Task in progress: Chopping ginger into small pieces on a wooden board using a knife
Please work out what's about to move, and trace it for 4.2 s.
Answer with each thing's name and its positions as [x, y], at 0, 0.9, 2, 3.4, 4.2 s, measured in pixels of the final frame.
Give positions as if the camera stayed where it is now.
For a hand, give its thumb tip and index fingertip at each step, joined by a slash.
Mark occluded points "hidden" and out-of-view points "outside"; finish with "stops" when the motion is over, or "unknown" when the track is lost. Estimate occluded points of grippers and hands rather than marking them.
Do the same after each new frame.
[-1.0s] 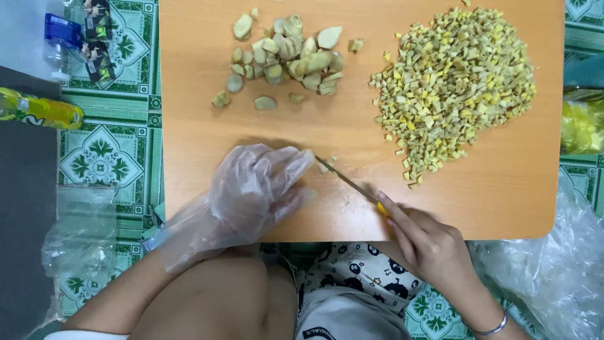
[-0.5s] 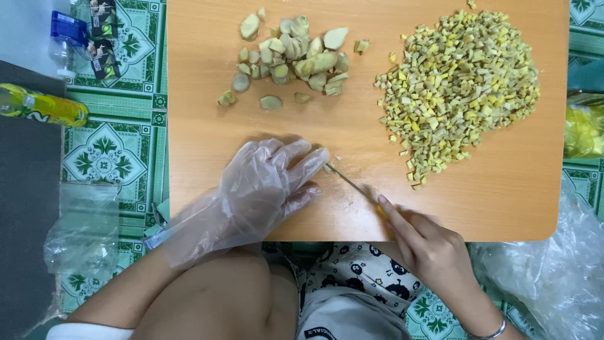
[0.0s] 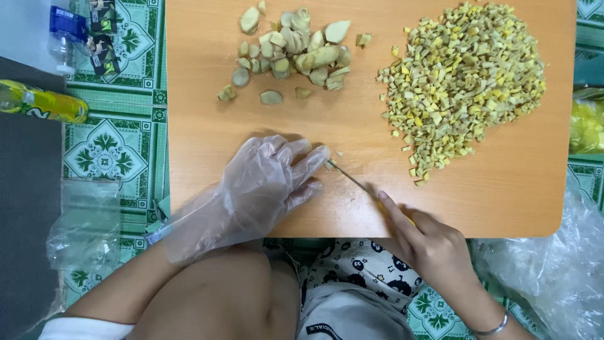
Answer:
knife with yellow handle: [368, 191] [391, 191] [364, 196] [348, 195] [352, 198]
small ginger slice: [327, 164] hidden [343, 165] stops
left hand: [316, 185]/[323, 147] [342, 171]/[342, 161] [333, 181]/[340, 168] [334, 176]/[342, 163] [337, 178]/[339, 168]
right hand: [397, 224]/[385, 191] [404, 245]/[411, 208] [375, 252]/[384, 212] [359, 252]/[362, 208] [365, 259]/[374, 216]

